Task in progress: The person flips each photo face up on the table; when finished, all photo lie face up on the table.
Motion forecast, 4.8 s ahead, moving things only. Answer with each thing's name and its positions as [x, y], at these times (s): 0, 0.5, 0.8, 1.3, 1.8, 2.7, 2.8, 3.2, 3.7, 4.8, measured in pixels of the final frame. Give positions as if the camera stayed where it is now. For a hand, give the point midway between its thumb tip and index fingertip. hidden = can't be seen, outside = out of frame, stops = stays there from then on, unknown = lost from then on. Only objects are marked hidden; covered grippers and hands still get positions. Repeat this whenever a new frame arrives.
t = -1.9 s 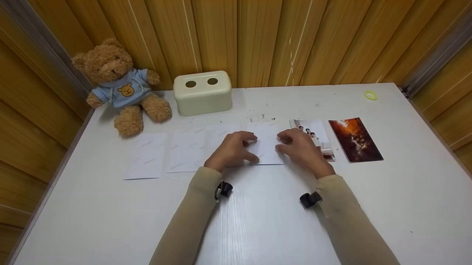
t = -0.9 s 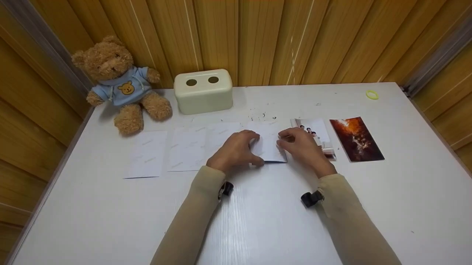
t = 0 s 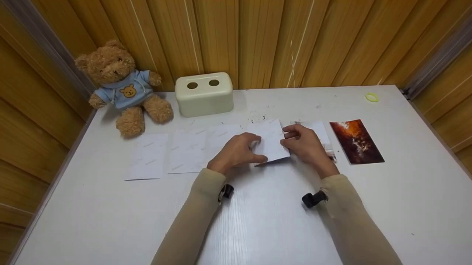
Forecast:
purple sunset landscape photo: [267, 142] [270, 134] [272, 132] [269, 128] [270, 126] [274, 126] [274, 126] [271, 125] [269, 126] [270, 137]
left hand: [267, 151] [272, 139] [273, 135] [268, 128] [270, 127] [264, 130] [263, 129] [259, 126] [255, 126] [258, 138]
right hand: [287, 138] [285, 128] [281, 128] [275, 131] [274, 131] [279, 128] [282, 127] [291, 123] [287, 127] [287, 135]

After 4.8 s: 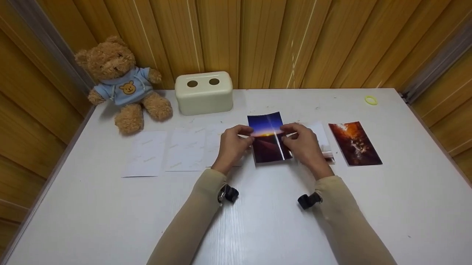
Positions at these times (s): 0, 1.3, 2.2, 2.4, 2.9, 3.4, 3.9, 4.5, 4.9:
left hand: [257, 138] [259, 145] [261, 140] [256, 137] [233, 138] [218, 145] [219, 155] stops
right hand: [286, 135] [286, 144] [283, 141] [278, 142] [258, 140] [243, 141] [240, 146] stops

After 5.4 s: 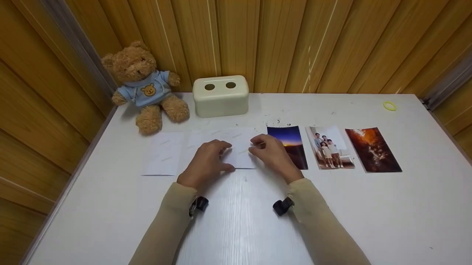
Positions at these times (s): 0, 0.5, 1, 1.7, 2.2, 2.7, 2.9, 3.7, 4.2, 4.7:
pink photo with silhouettes: [238, 148] [239, 147] [239, 144] [242, 138] [242, 142] [242, 144] [242, 144] [244, 143] [246, 136] [244, 131]
left hand: [236, 160] [237, 160] [237, 158] [243, 154] [243, 145] [242, 143] [242, 142] [243, 140] [237, 141] [232, 139]
right hand: [255, 148] [256, 147] [259, 146] [255, 138] [249, 139] [245, 139] [246, 140] [249, 141] [253, 137] [264, 131]

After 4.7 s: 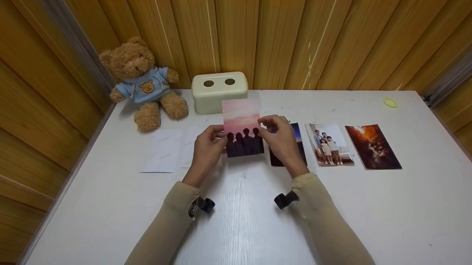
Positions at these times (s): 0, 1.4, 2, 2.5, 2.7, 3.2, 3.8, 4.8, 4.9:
pink photo with silhouettes: [243, 128] [243, 140] [246, 144] stops
left hand: [231, 135] [229, 144] [232, 149] [234, 149] [234, 149] [233, 149] [228, 143] [197, 149] [196, 150]
right hand: [263, 128] [260, 138] [261, 142] [261, 144] [262, 145] [262, 143] [258, 142] [222, 146] [219, 146]

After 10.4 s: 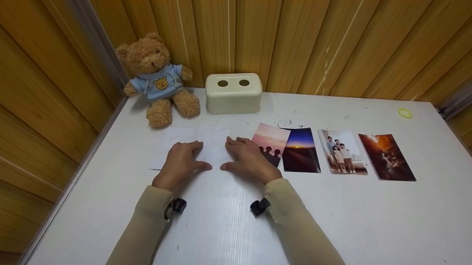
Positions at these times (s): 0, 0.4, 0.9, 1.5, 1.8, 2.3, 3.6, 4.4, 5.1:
blue group photo of people in suits: [212, 147] [212, 147] [213, 144] [212, 143] [213, 143] [213, 142] [209, 123] [216, 123] [222, 126]
left hand: [211, 158] [211, 158] [211, 158] [212, 158] [212, 158] [212, 156] [201, 142] [217, 142] [206, 132]
right hand: [227, 156] [227, 155] [226, 157] [224, 155] [223, 155] [223, 153] [232, 131] [237, 125] [244, 122]

